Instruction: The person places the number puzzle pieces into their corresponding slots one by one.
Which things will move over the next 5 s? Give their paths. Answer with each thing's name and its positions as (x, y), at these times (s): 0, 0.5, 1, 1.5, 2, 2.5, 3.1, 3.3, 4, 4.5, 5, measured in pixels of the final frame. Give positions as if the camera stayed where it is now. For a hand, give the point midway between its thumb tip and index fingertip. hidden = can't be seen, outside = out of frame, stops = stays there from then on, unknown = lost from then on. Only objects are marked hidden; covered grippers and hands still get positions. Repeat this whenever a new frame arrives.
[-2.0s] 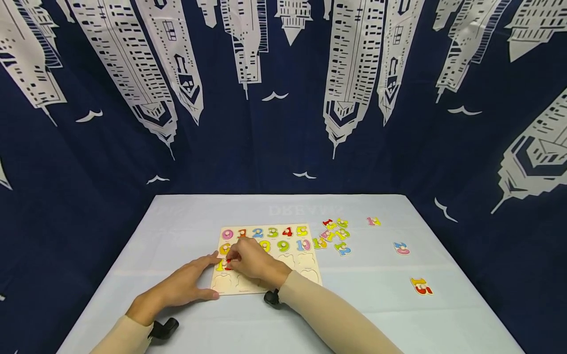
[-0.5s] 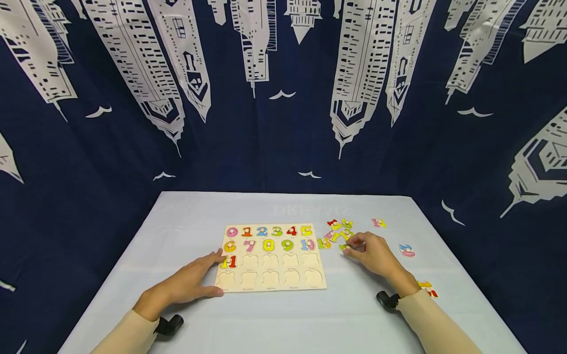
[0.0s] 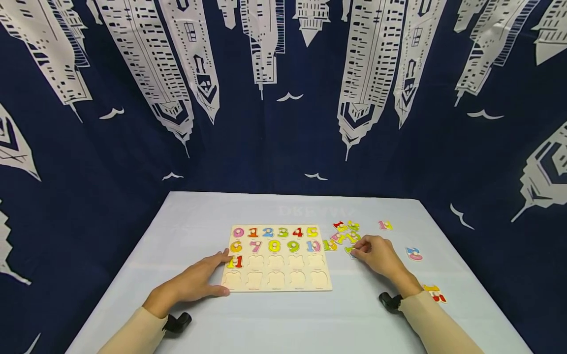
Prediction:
green and blue number 12 piece: (353, 250) (350, 249) (314, 247) (269, 261) (256, 263) stops
right hand: (360, 252) (356, 248) (321, 248) (276, 259) (262, 263) (262, 262) (261, 261) (260, 262) (279, 253) (338, 232) (358, 237)

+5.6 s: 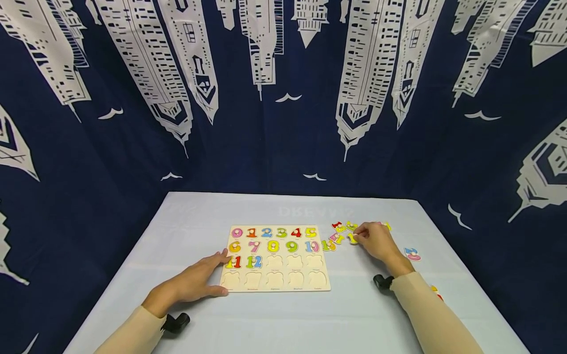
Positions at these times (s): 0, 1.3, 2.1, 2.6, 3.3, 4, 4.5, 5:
yellow and green number 13 piece: (354, 238) (287, 259) (274, 262) stops
pink and yellow number 14 piece: (386, 226) (386, 226) (386, 226) (386, 226) (383, 227) (380, 227) (373, 232) (352, 241)
right hand: (360, 236) (292, 257) (280, 261) (285, 256) (358, 224) (383, 228) (378, 230) (355, 238)

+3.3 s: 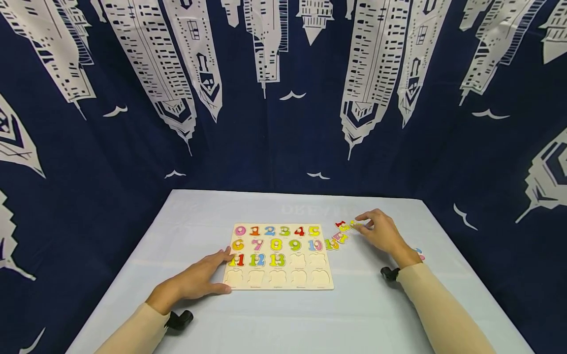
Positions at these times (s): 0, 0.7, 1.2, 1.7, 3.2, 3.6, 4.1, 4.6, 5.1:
pink and yellow number 14 piece: (386, 226) (384, 227) (377, 232) (356, 240) (297, 260) stops
right hand: (362, 224) (387, 228) (382, 229) (359, 238) (301, 259) (301, 260) (318, 259) (341, 258) (389, 265)

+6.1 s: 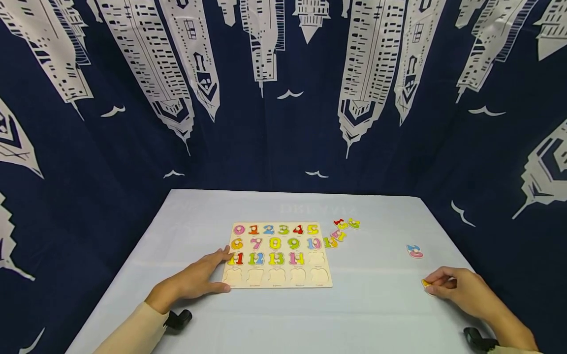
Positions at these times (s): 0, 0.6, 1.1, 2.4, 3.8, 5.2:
yellow and red number 15 piece: (431, 286) (419, 278) (380, 264) (316, 258) stops
green and orange number 16 piece: (330, 242) (330, 242) (330, 242) (330, 242) (330, 242) (297, 250)
right hand: (432, 284) (426, 277) (384, 265) (323, 258) (344, 239) (304, 250)

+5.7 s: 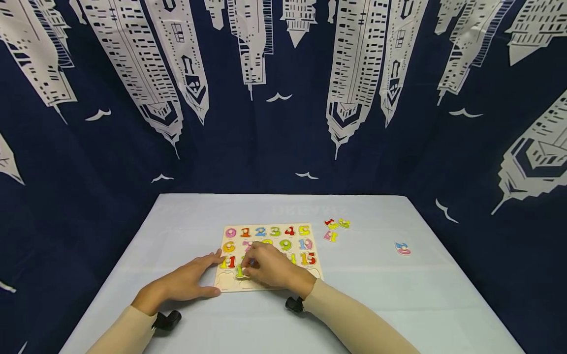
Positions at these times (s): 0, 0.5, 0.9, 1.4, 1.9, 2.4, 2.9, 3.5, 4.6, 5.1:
green and orange number 16 piece: (243, 273) (226, 279) stops
yellow and pink number 17 piece: (330, 236) (330, 236) (330, 236) (330, 236) (330, 236) (330, 235) (329, 235) (327, 237) (263, 270) (247, 279)
right hand: (250, 271) (231, 279) (231, 279) (246, 270) (288, 245) (324, 232) (334, 234) (333, 235) (267, 269) (253, 278)

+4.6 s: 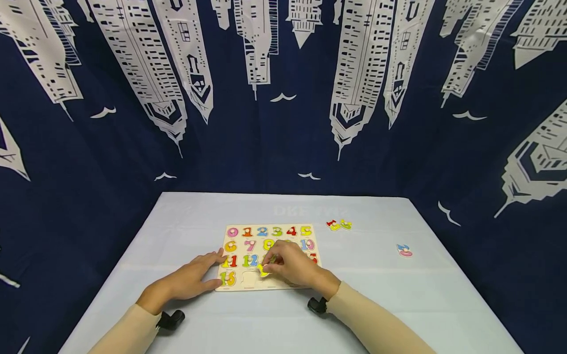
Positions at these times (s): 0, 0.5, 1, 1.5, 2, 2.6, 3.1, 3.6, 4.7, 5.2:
yellow and pink number 17 piece: (265, 269) (249, 279) stops
red and yellow number 18 piece: (333, 225) (333, 225) (333, 225) (333, 225) (333, 225) (333, 225) (331, 229) (314, 238) (270, 277) (271, 277)
right hand: (270, 269) (255, 278) (255, 278) (282, 253) (323, 226) (338, 225) (338, 227) (320, 236) (277, 277) (284, 266)

